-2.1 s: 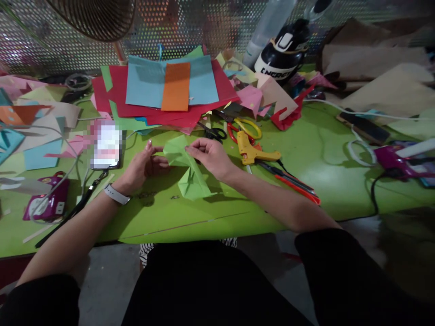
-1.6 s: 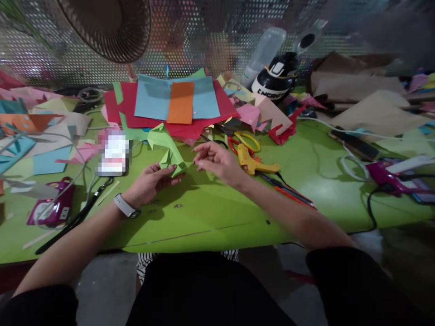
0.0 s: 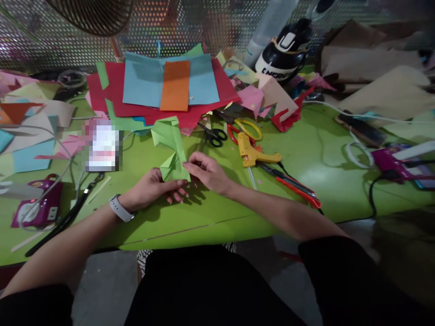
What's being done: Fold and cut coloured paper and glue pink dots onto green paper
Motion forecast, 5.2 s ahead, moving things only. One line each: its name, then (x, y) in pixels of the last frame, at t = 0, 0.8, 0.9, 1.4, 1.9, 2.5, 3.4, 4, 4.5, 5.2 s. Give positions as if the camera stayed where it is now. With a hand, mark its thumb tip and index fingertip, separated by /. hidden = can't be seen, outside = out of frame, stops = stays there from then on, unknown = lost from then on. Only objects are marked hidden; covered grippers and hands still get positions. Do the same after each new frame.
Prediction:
folded green paper cutout: (173, 149) (175, 141) (172, 159) (180, 169) (173, 142) stops
orange paper strip: (175, 86) (175, 86) (175, 86) (175, 86) (175, 86) (175, 86) (175, 86) (175, 86) (174, 83) (184, 85)
left hand: (188, 185)/(185, 192) (178, 197)/(177, 203) (159, 200)/(162, 203) (165, 159)/(166, 149) (142, 153)/(146, 148) (132, 160)/(142, 155) (136, 143)/(154, 124) (164, 103)/(167, 91) (172, 110)/(178, 96) (160, 90)/(171, 77)
right hand: (178, 167)/(188, 172) (187, 172)/(200, 177) (191, 180)/(207, 180) (192, 181)/(200, 178) (193, 166)/(190, 147) (194, 157)/(188, 146) (262, 131)/(254, 129) (247, 151)/(238, 149) stops

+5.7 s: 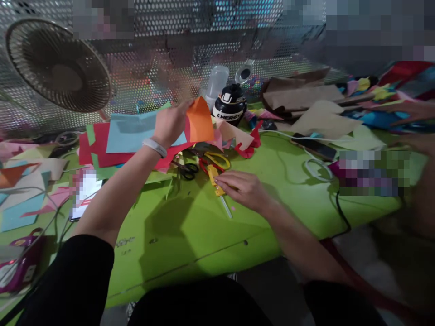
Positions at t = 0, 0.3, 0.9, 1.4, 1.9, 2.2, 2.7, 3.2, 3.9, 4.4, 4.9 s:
folded green paper cutout: (158, 184) (158, 184) (158, 184) (158, 184) (158, 184) (158, 184) (149, 183) (153, 191) (144, 197) (142, 184) (142, 184)
orange paper strip: (200, 122) (200, 118) (176, 132) stops
left hand: (179, 110)/(186, 102) (179, 101)/(183, 103) (158, 127)/(162, 111) (112, 183)/(113, 158) (108, 163)/(111, 156) (105, 151)/(101, 150) (130, 197)/(120, 179) (131, 216)/(130, 196) (111, 216)/(103, 202) (111, 198)/(116, 195) (138, 192)/(137, 189)
right hand: (219, 182)/(211, 182) (219, 184)/(213, 184) (221, 188)/(215, 187) (206, 189)/(199, 189) (173, 157)/(168, 153) (172, 143)/(174, 142) (168, 186)/(172, 167) (179, 201)/(170, 183) (181, 205)/(174, 189) (174, 235)/(162, 212) (177, 222)/(164, 213)

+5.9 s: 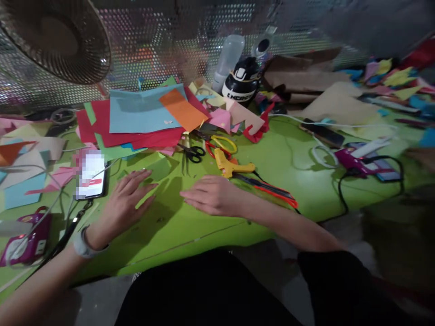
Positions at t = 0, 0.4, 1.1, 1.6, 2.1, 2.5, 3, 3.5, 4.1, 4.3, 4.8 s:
yellow glue gun: (228, 166) (227, 163) (232, 160) (233, 158) (243, 149) (243, 148) (242, 140) (242, 140) (241, 151) stops
small black scissors: (192, 153) (192, 153) (195, 154) (187, 155) (179, 157) (175, 152) (176, 148) (178, 157) stops
left hand: (151, 196)/(157, 185) (170, 194)/(175, 186) (205, 146)/(197, 143) (220, 154)/(205, 136) (219, 186)/(213, 157) (215, 169)/(202, 147) (211, 149)/(197, 134) (226, 177)/(218, 155) (202, 222)/(199, 188) (203, 219)/(200, 186) (199, 221)/(198, 189)
right hand: (189, 199)/(182, 192) (243, 171)/(233, 157) (244, 167)/(238, 155) (230, 168)/(231, 145) (227, 161)/(219, 147) (225, 152)/(211, 144) (227, 147)/(216, 138) (225, 147)/(216, 139) (212, 178)/(200, 167) (228, 179)/(213, 165) (223, 207)/(216, 196)

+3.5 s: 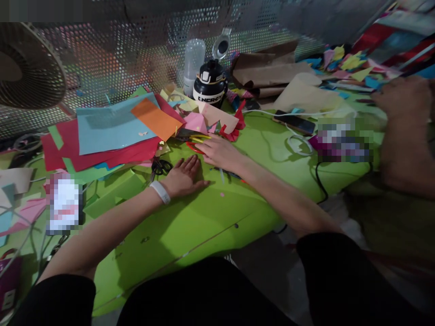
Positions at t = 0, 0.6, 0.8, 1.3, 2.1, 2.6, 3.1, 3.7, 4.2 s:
stack of blue, red and green paper sheets: (112, 134) (112, 134) (112, 134) (112, 134) (112, 134) (112, 134) (116, 143) (113, 126) (115, 125)
yellow glue gun: (219, 145) (220, 156) stops
left hand: (209, 184)/(199, 162) (188, 238)/(183, 201) (189, 236)/(183, 199) (185, 237)/(183, 202) (160, 206)/(159, 190) (130, 211)/(131, 205) (112, 180)/(112, 160) (91, 143)/(93, 143) (91, 142)/(90, 141)
right hand: (204, 154)/(194, 147) (195, 187)/(183, 177) (209, 187)/(193, 175) (209, 218)/(201, 206) (187, 168)/(183, 171) (165, 145)/(166, 149) (147, 161)/(139, 151) (134, 146)/(129, 142) (117, 155)/(116, 153)

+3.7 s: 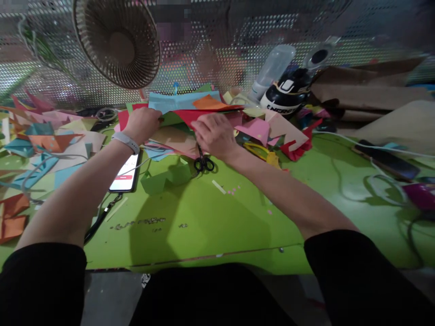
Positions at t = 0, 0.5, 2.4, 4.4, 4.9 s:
stack of blue, red and green paper sheets: (184, 110) (185, 109) (174, 96) (181, 125) (181, 125)
pink paper strip: hidden hidden hidden (160, 230) (190, 230)
left hand: (159, 120)/(157, 121) (160, 119)/(157, 119) (152, 143)/(156, 131) (133, 242)/(140, 242) (152, 244)/(161, 242)
right hand: (196, 132)/(190, 127) (173, 137)/(172, 135) (170, 115)/(169, 115) (218, 215)/(216, 175) (217, 237)/(202, 231)

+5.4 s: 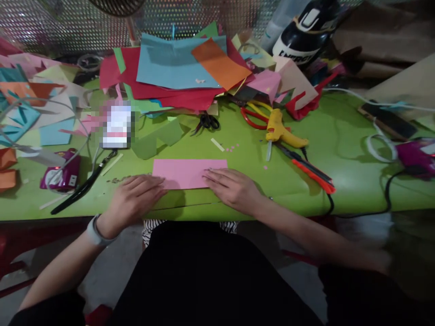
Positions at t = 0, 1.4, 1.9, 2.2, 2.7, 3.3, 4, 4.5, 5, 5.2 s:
pink paper strip: (189, 174) (191, 169) (192, 169) (192, 168) (190, 166) (192, 167) stops
left hand: (158, 192)/(163, 189) (173, 177)/(171, 179) (174, 175)/(167, 177) (173, 175)/(166, 177) (191, 194)/(206, 173) (208, 215)/(206, 173) (208, 215)/(208, 173) (208, 215)/(208, 173) (209, 218)/(206, 174) (209, 218)/(205, 175)
right hand: (213, 184)/(201, 182) (212, 179)/(216, 183) (215, 178)/(221, 182) (215, 178)/(221, 183) (215, 178)/(220, 183) (216, 177)/(220, 181) (219, 178)/(228, 183) (220, 177)/(231, 183) (229, 181)/(225, 170) (199, 211)/(197, 179)

